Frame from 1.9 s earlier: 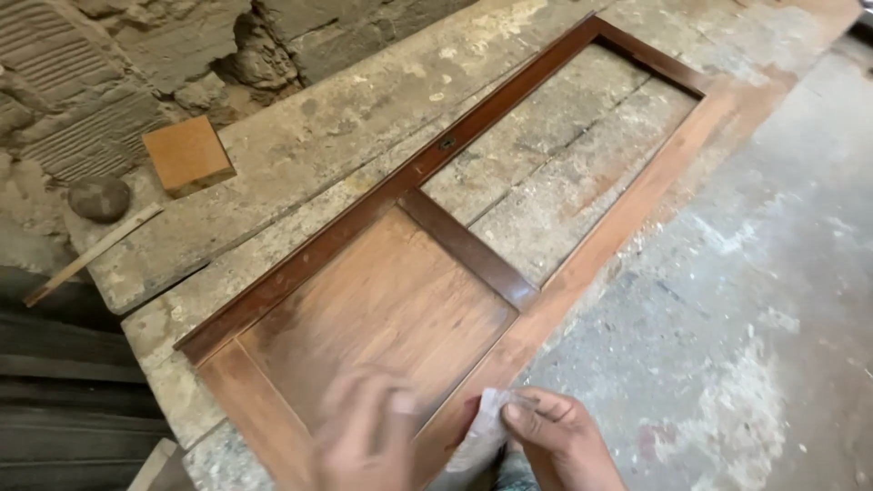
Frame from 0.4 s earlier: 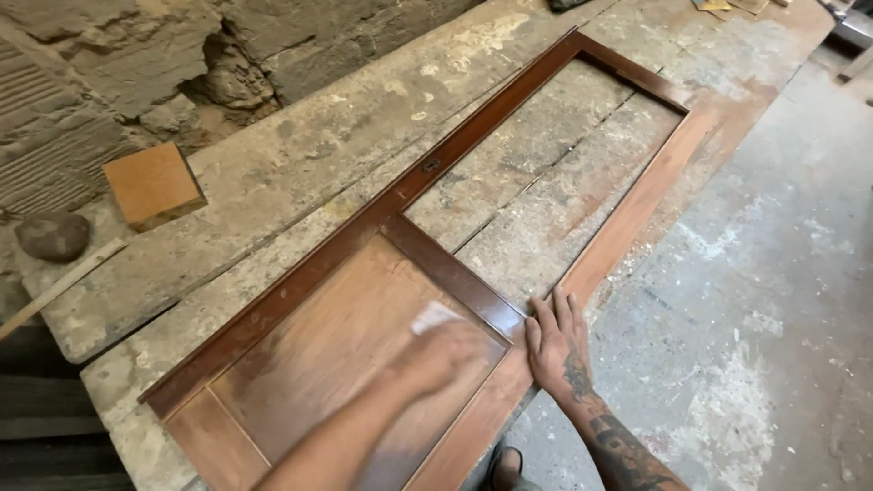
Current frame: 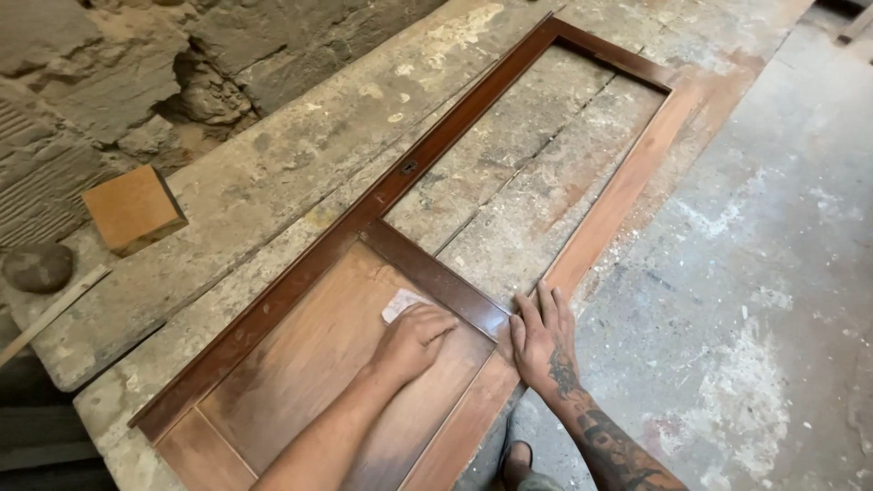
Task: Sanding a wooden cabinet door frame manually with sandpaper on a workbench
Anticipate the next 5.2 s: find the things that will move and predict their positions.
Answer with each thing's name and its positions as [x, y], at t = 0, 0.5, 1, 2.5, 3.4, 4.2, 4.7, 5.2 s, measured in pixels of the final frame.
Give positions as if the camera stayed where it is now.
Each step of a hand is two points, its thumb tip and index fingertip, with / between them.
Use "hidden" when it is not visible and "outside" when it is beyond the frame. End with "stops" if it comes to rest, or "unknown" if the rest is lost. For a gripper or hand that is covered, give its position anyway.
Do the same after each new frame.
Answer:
folded piece of pale sandpaper: [405, 308] [439, 328] [404, 309] [363, 291] [425, 325] [414, 358] [437, 326] [427, 350]
left hand: [451, 347]/[470, 336] [475, 358]/[495, 354] [451, 341]/[477, 337] [417, 317]/[427, 313] [457, 347]/[474, 340] [453, 397]/[470, 386] [471, 372]/[487, 361] [464, 388]/[476, 372]

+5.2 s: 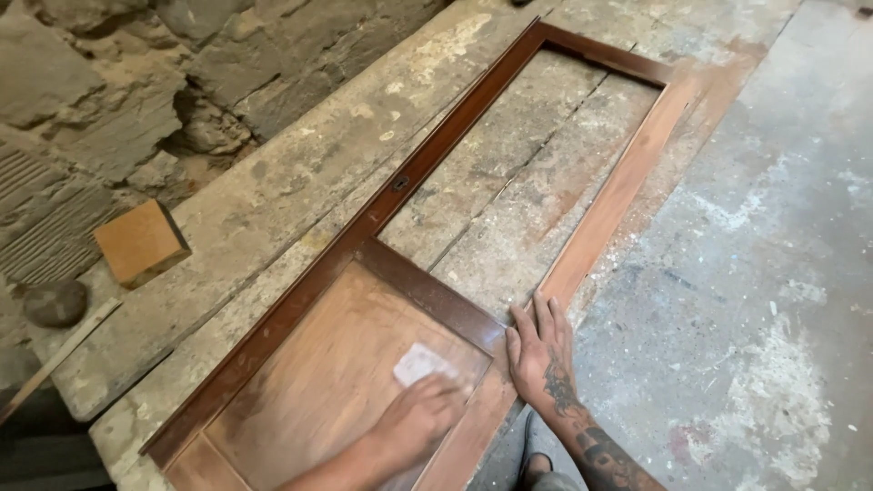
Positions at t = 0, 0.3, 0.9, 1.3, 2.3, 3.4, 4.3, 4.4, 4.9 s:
folded piece of pale sandpaper: [421, 366] [430, 346] [433, 354] [430, 342] [404, 326] [374, 319] [433, 354] [423, 346] [359, 306]
left hand: [459, 403]/[472, 386] [468, 394]/[480, 380] [454, 376]/[469, 363] [451, 374]/[468, 361] [438, 357]/[449, 347] [420, 346]/[433, 342] [456, 366]/[467, 359] [442, 362]/[453, 350] [407, 328]/[418, 317]

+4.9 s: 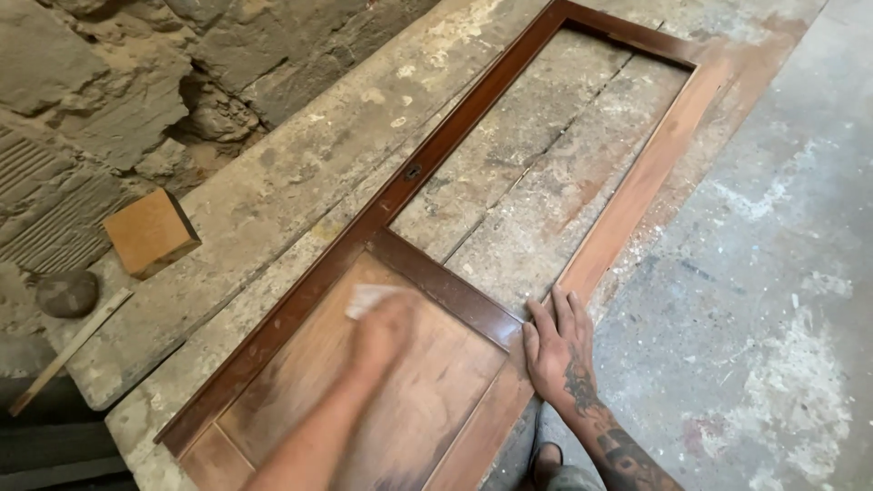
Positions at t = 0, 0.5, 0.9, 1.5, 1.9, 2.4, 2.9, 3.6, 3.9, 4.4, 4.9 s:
folded piece of pale sandpaper: [371, 301] [373, 311] [399, 319] outside [416, 449] [518, 376] [540, 368] [487, 289] [411, 305] [429, 308] [414, 299]
left hand: [420, 325]/[431, 314] [437, 334]/[443, 328] [450, 345]/[460, 346] outside/[326, 479] [393, 434]/[380, 404] [523, 413]/[492, 398] [548, 396]/[506, 365] [392, 469]/[389, 474] [372, 481]/outside stops
right hand: [529, 328]/[532, 303] [530, 329]/[533, 304] [529, 327]/[532, 303] [516, 350]/[516, 324] [432, 454]/[423, 451] [534, 385]/[505, 349] [547, 377]/[516, 361] [475, 286]/[456, 276] [411, 306]/[403, 320] [466, 350]/[467, 356] [425, 324]/[437, 335]

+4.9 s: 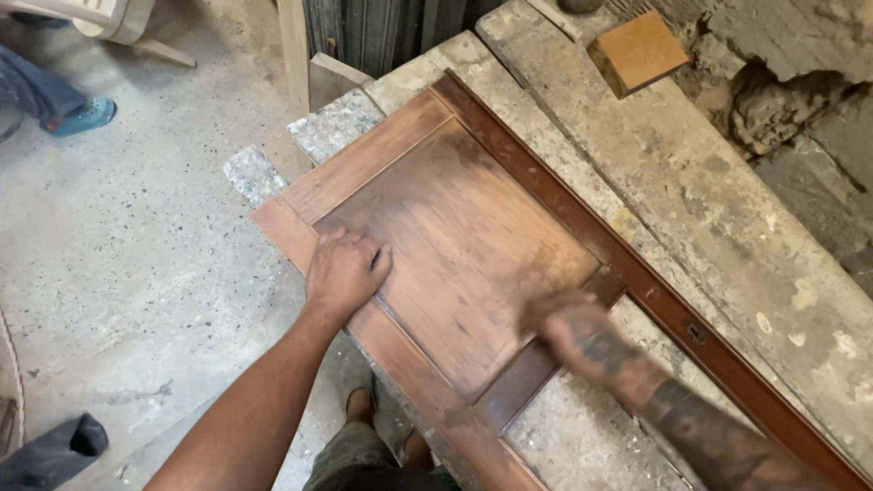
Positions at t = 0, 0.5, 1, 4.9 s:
folded piece of pale sandpaper: [562, 325] [578, 310] hidden [526, 350]
right hand: [528, 330]/[514, 341] [513, 362]/[491, 372] [488, 378]/[480, 399] [500, 416]/[492, 400]

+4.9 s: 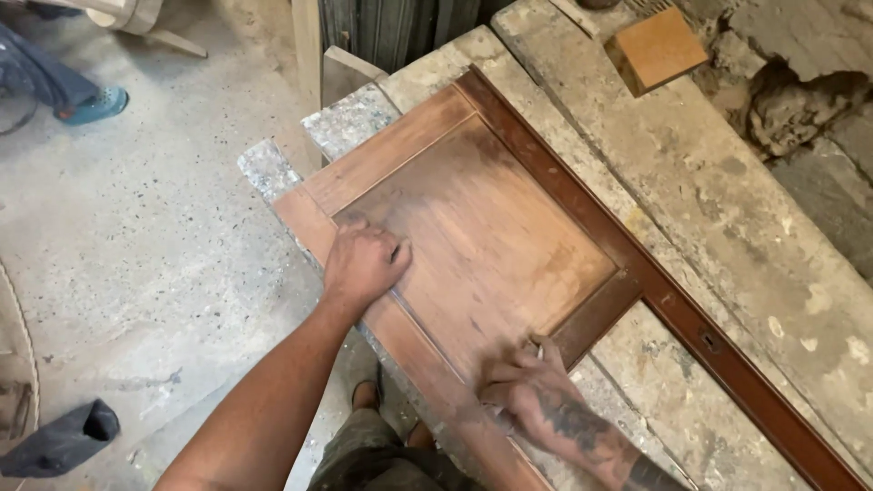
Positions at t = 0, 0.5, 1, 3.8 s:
folded piece of pale sandpaper: [537, 351] [561, 344] [584, 319] [618, 278]
right hand: [510, 415]/[503, 399] [552, 394]/[531, 351] [567, 350]/[563, 319] [691, 288]/[660, 272]

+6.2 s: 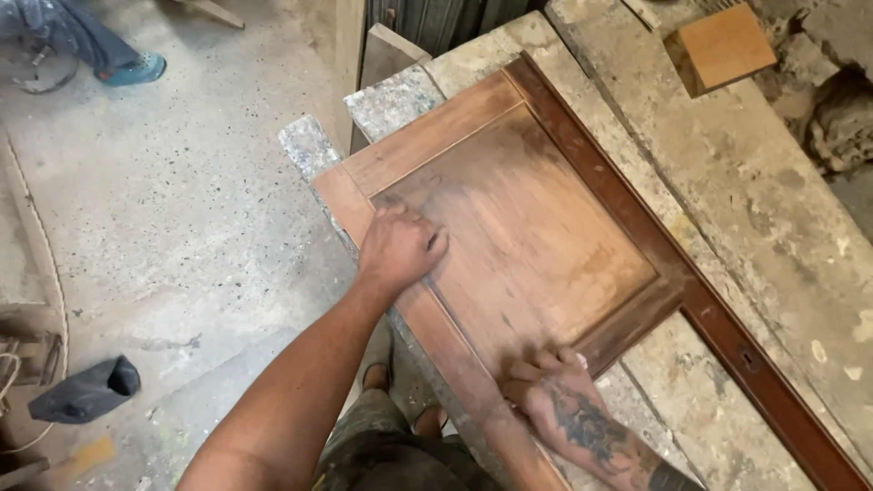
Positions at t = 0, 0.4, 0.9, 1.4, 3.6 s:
folded piece of pale sandpaper: [578, 361] [598, 348] [580, 361] [616, 334] hidden
left hand: [445, 233]/[426, 239] [447, 235]/[431, 239] [445, 233]/[427, 238] [447, 234]/[428, 241] [463, 402]/[450, 402]
right hand: [514, 390]/[515, 394] [529, 394]/[521, 389] [546, 363]/[544, 365] [535, 389]/[529, 371] unknown

